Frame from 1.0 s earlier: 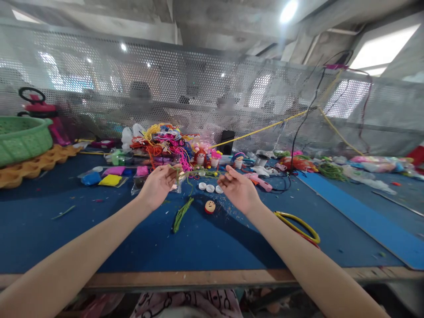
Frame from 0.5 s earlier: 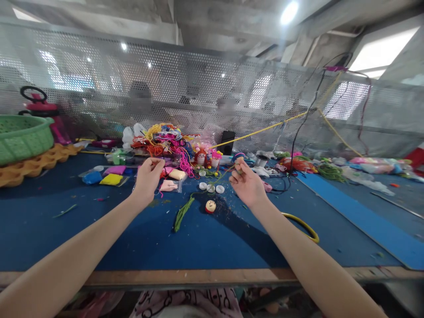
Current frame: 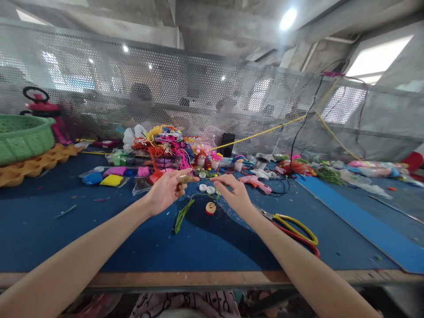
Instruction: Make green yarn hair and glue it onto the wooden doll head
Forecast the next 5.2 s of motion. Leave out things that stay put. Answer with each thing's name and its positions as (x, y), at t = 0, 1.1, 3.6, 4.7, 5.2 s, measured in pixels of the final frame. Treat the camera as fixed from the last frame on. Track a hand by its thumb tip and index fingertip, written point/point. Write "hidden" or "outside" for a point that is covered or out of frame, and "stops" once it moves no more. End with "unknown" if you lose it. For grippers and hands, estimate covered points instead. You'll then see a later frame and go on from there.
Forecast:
bundle of cut green yarn: (182, 215) (182, 215) (182, 209) (200, 193) (200, 193)
long green yarn strand: (184, 179) (195, 191) (173, 177) (147, 170) (144, 179)
left hand: (180, 173)/(193, 170) (190, 191)/(204, 179) (175, 171)/(179, 162) (143, 148)/(146, 146) (161, 165)/(164, 156)
right hand: (215, 183)/(211, 182) (204, 197)/(197, 197) (190, 202)/(194, 198) (206, 172)/(208, 176) (217, 169)/(218, 176)

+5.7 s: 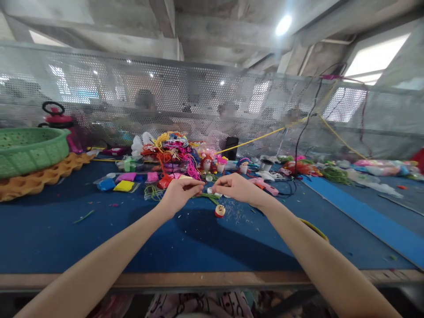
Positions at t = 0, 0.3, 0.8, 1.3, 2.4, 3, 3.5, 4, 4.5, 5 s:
bundle of cut green yarn: (209, 197) (209, 197) (209, 197) (209, 197) (209, 197) (213, 196) (218, 202) (219, 214) (213, 209) (217, 213)
short green yarn piece: (208, 188) (209, 183) (223, 197) (224, 199) (240, 224) (232, 225) stops
left hand: (204, 188)/(205, 185) (198, 185)/(199, 182) (211, 197)/(208, 189) (212, 196)/(209, 186) (197, 196)/(198, 190) (203, 194)/(210, 190) (214, 193)/(218, 198) (215, 194)/(212, 203) (213, 195)/(210, 193) (216, 198)/(213, 195)
right hand: (211, 189)/(212, 194) (221, 187)/(221, 192) (230, 200)/(229, 200) (223, 203)/(218, 209) (225, 187)/(219, 186) (217, 203)/(215, 202) (219, 198)/(216, 202) (216, 204)/(214, 209) (216, 198)/(213, 197) (216, 197)/(213, 198)

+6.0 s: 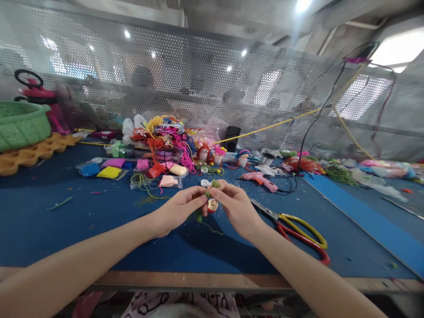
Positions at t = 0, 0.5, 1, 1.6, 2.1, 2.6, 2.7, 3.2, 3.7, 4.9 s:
bundle of cut green yarn: (209, 193) (216, 187) (199, 211) (190, 217) (189, 217) (183, 218) (183, 218) (184, 215) (182, 215) (192, 186)
short green yarn piece: (212, 229) (199, 210) hidden hidden (200, 192) (205, 193) (205, 193) (191, 188) (200, 189) hidden
red and yellow handled scissors: (290, 228) (290, 228) (290, 228) (290, 228) (290, 228) (290, 228) (290, 228) (280, 221) (285, 218) (243, 228)
left hand: (211, 197)/(212, 201) (194, 205)/(194, 214) (211, 198)/(211, 208) (199, 189)/(197, 199) (198, 201)/(201, 205) (206, 196)/(199, 207) (205, 197)/(199, 208) (191, 192)/(192, 198) (198, 184)/(195, 193) (191, 187)/(195, 198)
right hand: (211, 190)/(215, 199) (230, 176)/(231, 181) (203, 212)/(196, 217) (194, 240)/(189, 234) (208, 194)/(199, 192) (209, 191)/(207, 193) (209, 188)/(208, 190) (280, 221)/(291, 237) (291, 219)/(288, 218) (231, 237)/(249, 235)

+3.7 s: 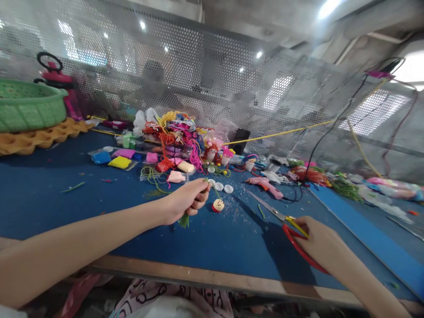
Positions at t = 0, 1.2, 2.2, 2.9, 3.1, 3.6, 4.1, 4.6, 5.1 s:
bundle of cut green yarn: (189, 212) (200, 184) (202, 184) (203, 188) (202, 188) (203, 189) (203, 188) (200, 183) hidden
red and yellow handled scissors: (290, 226) (248, 229) (261, 232) (255, 234) (254, 234) (255, 234) (255, 236) (282, 229) (298, 234)
left hand: (209, 183)/(206, 192) (203, 185)/(206, 197) (205, 186)/(208, 195) (204, 188)/(209, 197) (204, 187)/(208, 197) (204, 188)/(208, 198) (204, 188)/(206, 198) (203, 183)/(205, 193) (214, 200)/(213, 211)
right hand: (296, 228)/(293, 226) (236, 238)/(255, 239) (247, 241)/(268, 244) (240, 243)/(261, 244) (239, 243)/(260, 243) (238, 243)/(262, 244) (236, 243)/(261, 246) (267, 229)/(291, 239) (246, 209)/(240, 189)

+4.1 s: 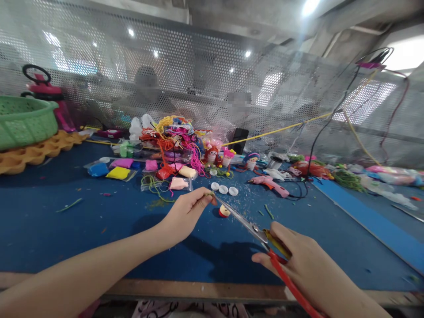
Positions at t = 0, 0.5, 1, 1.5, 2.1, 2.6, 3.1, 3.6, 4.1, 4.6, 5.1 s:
bundle of cut green yarn: (209, 195) (207, 191) hidden hidden hidden (213, 209) (213, 213) (220, 220) stops
long green yarn strand: (154, 185) (154, 185) (154, 185) (154, 185) (154, 185) (154, 185) (154, 185) (154, 185) (153, 181) (160, 187) (217, 200)
red and yellow handled scissors: (269, 243) (297, 232) (368, 255) stops
left hand: (211, 195)/(214, 206) (209, 190)/(211, 200) (223, 208)/(222, 219) (213, 201)/(213, 212) (217, 199)/(211, 212) (212, 208)/(198, 214) (199, 192)/(203, 190) (209, 198)/(209, 182) (169, 201)/(168, 201) (188, 198)/(188, 201) (216, 205)/(216, 202)
right hand: (250, 252)/(276, 253) (280, 233)/(305, 242) (257, 214)/(248, 193) (221, 205)/(218, 211) (233, 193)/(231, 198) (232, 202)/(227, 206) (258, 185)/(257, 190) (222, 219)/(219, 195) (230, 192)/(228, 189) (234, 192)/(230, 192) (230, 202)/(223, 202)

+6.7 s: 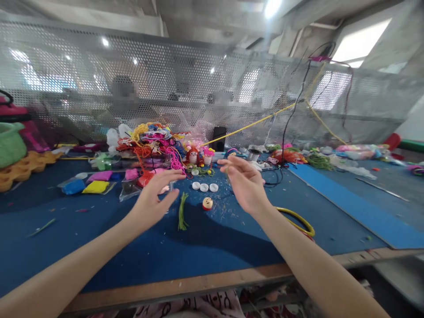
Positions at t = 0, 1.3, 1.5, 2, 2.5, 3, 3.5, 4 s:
long green yarn strand: (201, 171) (189, 189) (192, 199) (201, 194) (210, 185) (211, 193) (210, 196) (203, 196)
left hand: (177, 191)/(184, 178) (185, 187)/(192, 197) (194, 197)/(199, 208) (194, 196)/(197, 207) (199, 200)/(204, 204) (202, 210)/(211, 209) (201, 211)/(213, 206) (207, 211)/(208, 217)
right hand: (228, 169)/(229, 159) (199, 198)/(195, 195) (194, 207)/(189, 199) (210, 180)/(204, 183) (221, 170)/(218, 175) (218, 179)/(215, 177) (213, 190)/(213, 185) (208, 189)/(204, 186)

